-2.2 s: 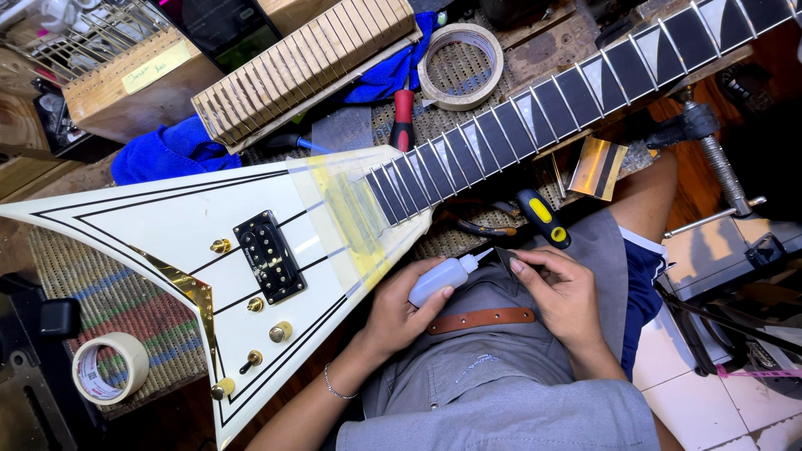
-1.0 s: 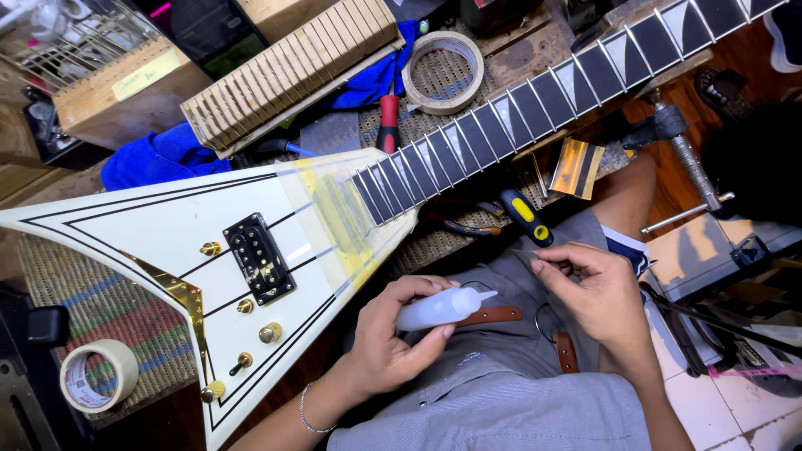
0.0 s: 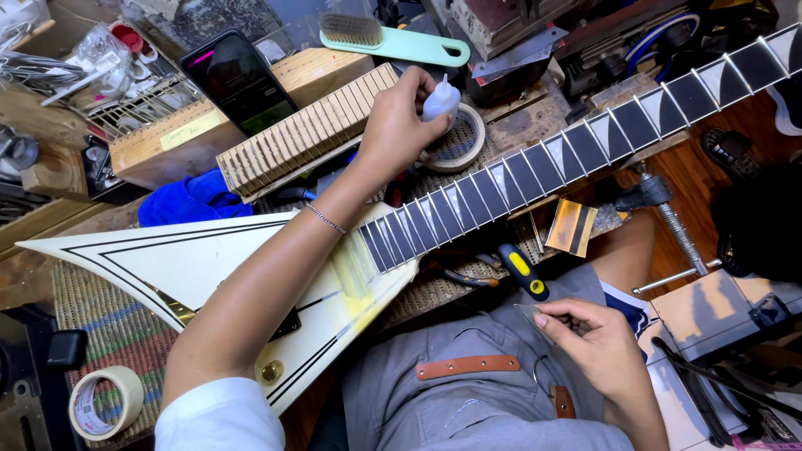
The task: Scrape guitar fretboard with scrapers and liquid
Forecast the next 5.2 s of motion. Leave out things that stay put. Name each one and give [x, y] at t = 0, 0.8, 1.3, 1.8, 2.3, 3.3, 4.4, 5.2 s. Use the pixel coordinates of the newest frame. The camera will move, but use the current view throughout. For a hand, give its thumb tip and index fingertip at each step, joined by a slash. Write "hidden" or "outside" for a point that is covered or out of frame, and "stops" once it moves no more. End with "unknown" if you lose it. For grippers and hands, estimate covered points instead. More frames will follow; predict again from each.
small metal scraper blade: [528, 312] [546, 256] [542, 227] [530, 199] [524, 189] [499, 172] [494, 171] [486, 157]
left hand: [447, 118]/[431, 97] [442, 133]/[431, 107] stops
right hand: [539, 319]/[533, 310] [556, 262]/[550, 250] [551, 231]/[545, 216] [542, 209]/[536, 186] [536, 198]/[532, 172] [511, 179]/[508, 163] [508, 177]/[505, 165] [500, 163]/[495, 154]

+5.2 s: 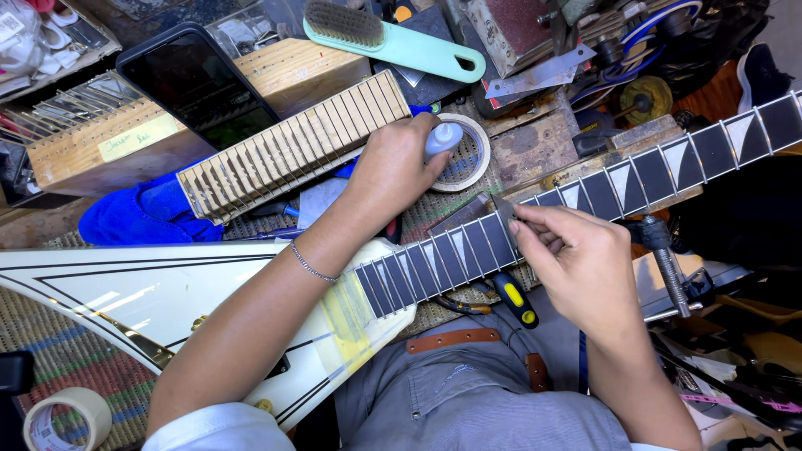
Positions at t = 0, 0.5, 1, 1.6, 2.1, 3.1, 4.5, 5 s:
small metal scraper blade: [505, 214] [497, 198] [490, 185] [502, 219] [517, 250] [507, 226] [528, 280] [506, 231]
right hand: [520, 224]/[515, 212] [512, 207]/[505, 198] [504, 195]/[499, 185] [515, 230]/[512, 220] [529, 265]/[527, 245] [522, 236]/[517, 225] [538, 296]/[540, 275] [522, 241]/[516, 231]

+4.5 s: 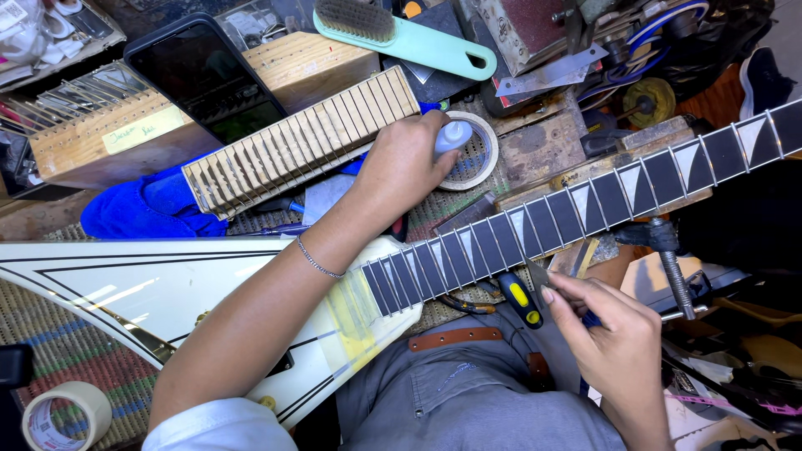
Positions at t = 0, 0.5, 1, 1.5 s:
small metal scraper blade: [538, 279] [517, 230] [515, 230] [518, 238]
right hand: [548, 296]/[549, 275] [533, 240]/[527, 230] [526, 245]/[526, 226] [529, 253]/[530, 231]

